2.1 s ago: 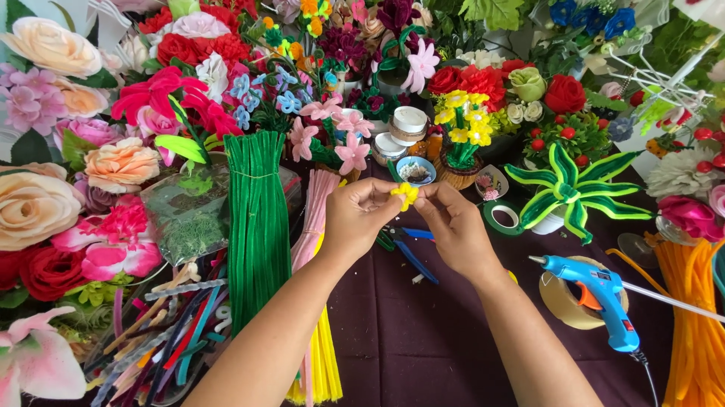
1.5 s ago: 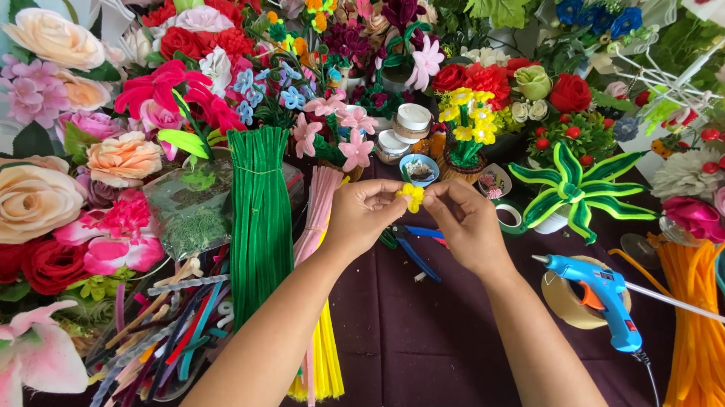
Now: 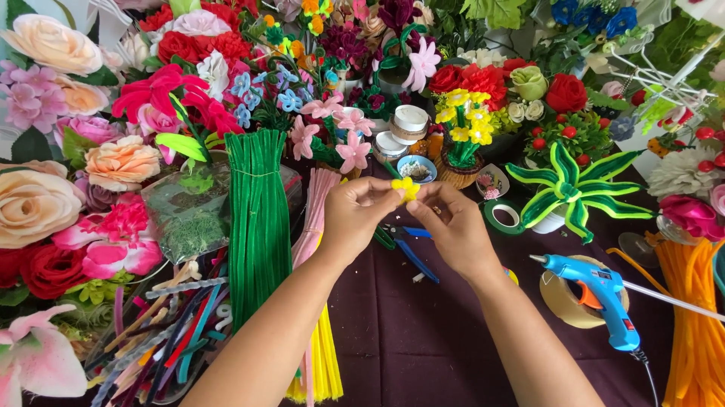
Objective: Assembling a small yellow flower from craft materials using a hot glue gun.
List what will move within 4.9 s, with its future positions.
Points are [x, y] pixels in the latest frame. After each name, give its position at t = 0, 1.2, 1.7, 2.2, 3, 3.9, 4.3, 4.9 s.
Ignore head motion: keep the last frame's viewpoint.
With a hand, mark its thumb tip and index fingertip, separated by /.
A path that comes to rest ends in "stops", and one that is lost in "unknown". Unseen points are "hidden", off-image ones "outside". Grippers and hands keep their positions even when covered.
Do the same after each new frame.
small yellow pipe-cleaner flower: [406, 189] [410, 193] [413, 200] [417, 195] [422, 197] [420, 222] [419, 226] [416, 205]
left hand: [402, 194]/[401, 184] [406, 198]/[412, 186] [412, 202]/[415, 189] [409, 208]/[412, 186] [409, 204]/[414, 196] [413, 219]/[416, 224] [411, 222]/[411, 230] [410, 209]/[416, 202]
right hand: [406, 202]/[410, 201] [421, 196]/[419, 203] [420, 195]/[418, 192] [420, 194]/[416, 181] [411, 211]/[415, 193] [412, 231]/[411, 222] [410, 233]/[408, 228] [408, 237]/[418, 182]

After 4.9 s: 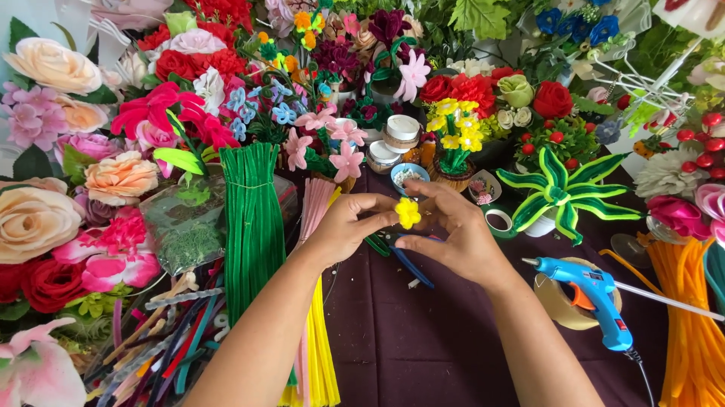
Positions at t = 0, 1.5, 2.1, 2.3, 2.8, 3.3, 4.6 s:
left hand: [403, 217]/[408, 210] [398, 220]/[402, 197] [397, 217]/[399, 188] [395, 219]/[393, 184] [395, 211]/[396, 196] stops
right hand: [400, 244]/[409, 190] [397, 227]/[393, 207] [399, 221]/[400, 206] [398, 229]/[390, 205] [397, 216]/[400, 194] [410, 204]/[407, 197] [412, 202]/[407, 205]

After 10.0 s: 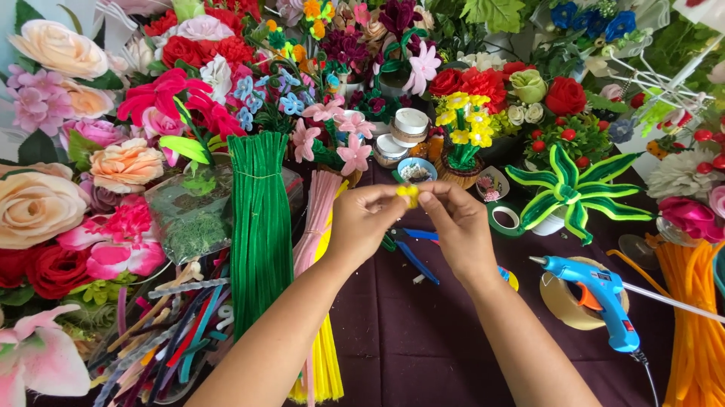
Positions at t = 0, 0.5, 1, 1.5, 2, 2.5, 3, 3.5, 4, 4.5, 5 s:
small yellow pipe-cleaner flower: [408, 194] [407, 195] [407, 198] [410, 197] [409, 197] [416, 196] [421, 214] [426, 222] [424, 224] [424, 224] [413, 203]
left hand: [407, 201]/[409, 190] [408, 201]/[410, 183] [407, 205]/[408, 190] [407, 203]/[409, 187] [403, 201]/[406, 187] [409, 199]/[417, 196] [405, 211]/[402, 223] [412, 217]/[407, 230] [407, 219]/[408, 224] [411, 221]/[408, 227] [400, 202]/[405, 205]
right hand: [419, 192]/[412, 190] [416, 200]/[415, 204] [415, 201]/[414, 205] [418, 199]/[417, 205] [416, 202]/[414, 206] [425, 199]/[420, 207] [413, 220]/[407, 205] [411, 231]/[404, 217] [412, 228]/[402, 218] [414, 230]/[411, 220] [425, 209]/[421, 205]

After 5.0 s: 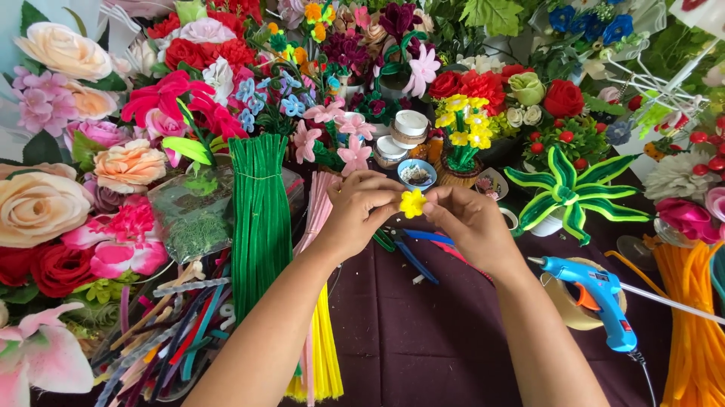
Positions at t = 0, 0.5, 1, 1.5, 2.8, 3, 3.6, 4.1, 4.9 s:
small yellow pipe-cleaner flower: [412, 203] [419, 208] [417, 215] [415, 201] [424, 216] [413, 202] [409, 188] [414, 195] [390, 185]
blue hot glue gun: [594, 288] [594, 288] [594, 288] [594, 288] [594, 288] [594, 288] [595, 284] [631, 281] [471, 217]
left hand: [400, 202]/[405, 206] [412, 212]/[417, 205] [409, 215]/[413, 211] [404, 203]/[407, 196] [412, 221]/[413, 214] [408, 211]/[409, 197] [403, 197]/[411, 198] [406, 201]/[411, 207] [383, 188]/[387, 185]
right hand: [425, 209]/[420, 205] [421, 204]/[413, 207] [426, 211]/[418, 213] [423, 204]/[415, 210] [441, 203]/[431, 198] [560, 259]/[563, 253] [601, 301]/[605, 335] [617, 309]/[607, 302] [457, 234]/[459, 223]

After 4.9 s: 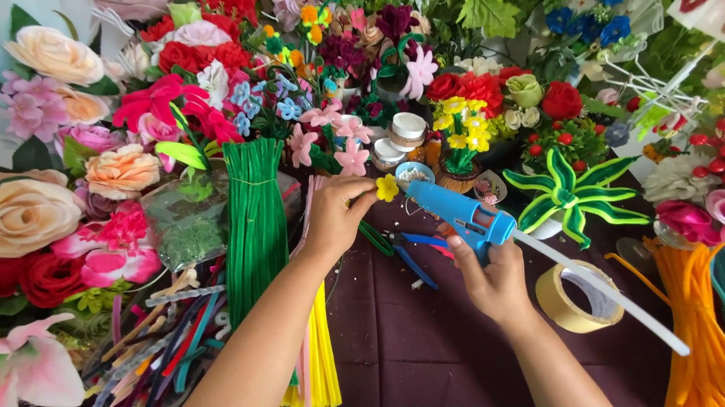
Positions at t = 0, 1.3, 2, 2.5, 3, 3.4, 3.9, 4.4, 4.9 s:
blue hot glue gun: [468, 220] [451, 219] [454, 216] [458, 216] [469, 207] [596, 253] [584, 284] stops
tiny white bead piece: [417, 284] [417, 284] [417, 284] [417, 284] [417, 284] [417, 284] [417, 284] [413, 283] [406, 238]
right hand: [454, 237]/[456, 226] [443, 241]/[458, 245] [445, 240]/[458, 240] [446, 238]/[459, 239] [472, 212]/[456, 228] [598, 265]/[591, 294] [579, 286]/[609, 320] [420, 274]/[419, 281] [409, 233]/[406, 225]

